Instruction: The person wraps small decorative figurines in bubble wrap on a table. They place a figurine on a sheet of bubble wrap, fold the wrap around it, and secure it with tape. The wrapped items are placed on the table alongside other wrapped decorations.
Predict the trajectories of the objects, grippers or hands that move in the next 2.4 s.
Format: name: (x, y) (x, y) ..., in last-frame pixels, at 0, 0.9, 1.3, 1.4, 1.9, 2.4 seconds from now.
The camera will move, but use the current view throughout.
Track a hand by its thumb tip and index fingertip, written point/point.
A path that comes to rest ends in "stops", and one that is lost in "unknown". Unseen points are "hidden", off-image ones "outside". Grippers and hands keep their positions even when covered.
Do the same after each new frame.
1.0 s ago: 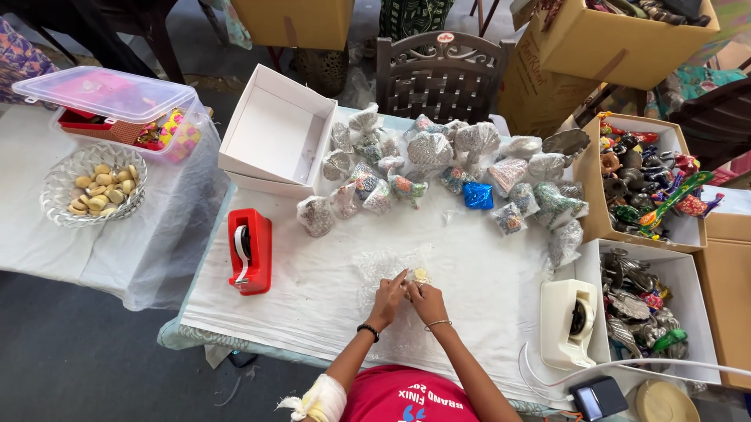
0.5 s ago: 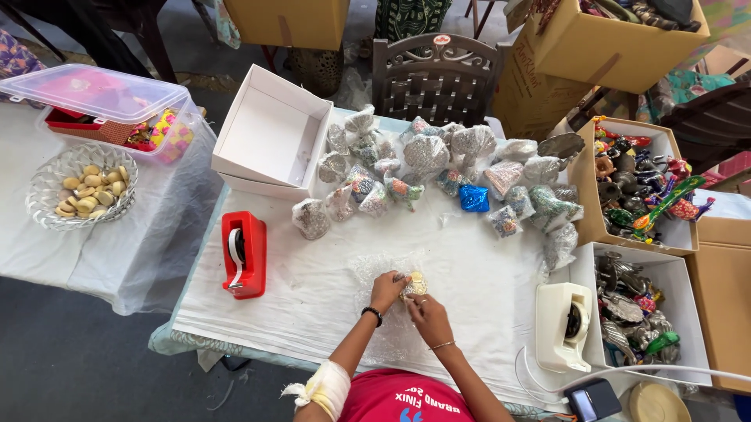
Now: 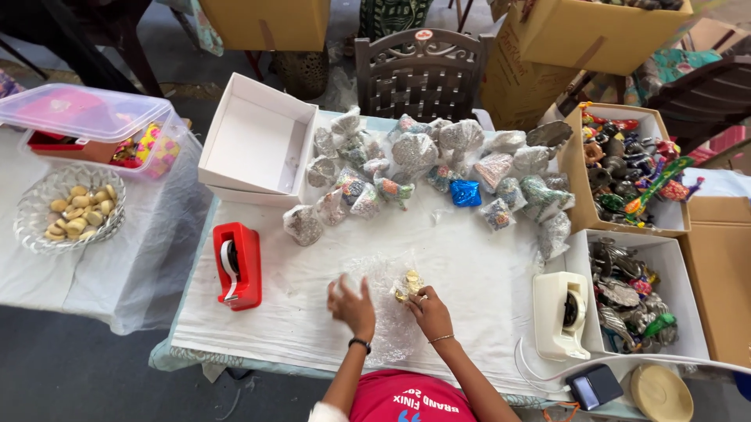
small gold figurine: (410, 285) (411, 282) (412, 278) (410, 277) (416, 288) (410, 302)
clear bubble wrap sheet: (385, 309) (407, 295) (415, 300) (416, 298) (420, 306) (410, 307)
left hand: (370, 282)/(351, 278) (412, 290)/(407, 288) (417, 271)/(423, 283) (419, 269)/(426, 281) (421, 258)/(426, 244) (414, 298)/(403, 289)
right hand: (408, 302)/(410, 297) (411, 302)/(411, 298) (435, 291)/(426, 290) (433, 291)/(432, 289) (428, 304)/(433, 300) (425, 296)/(425, 291)

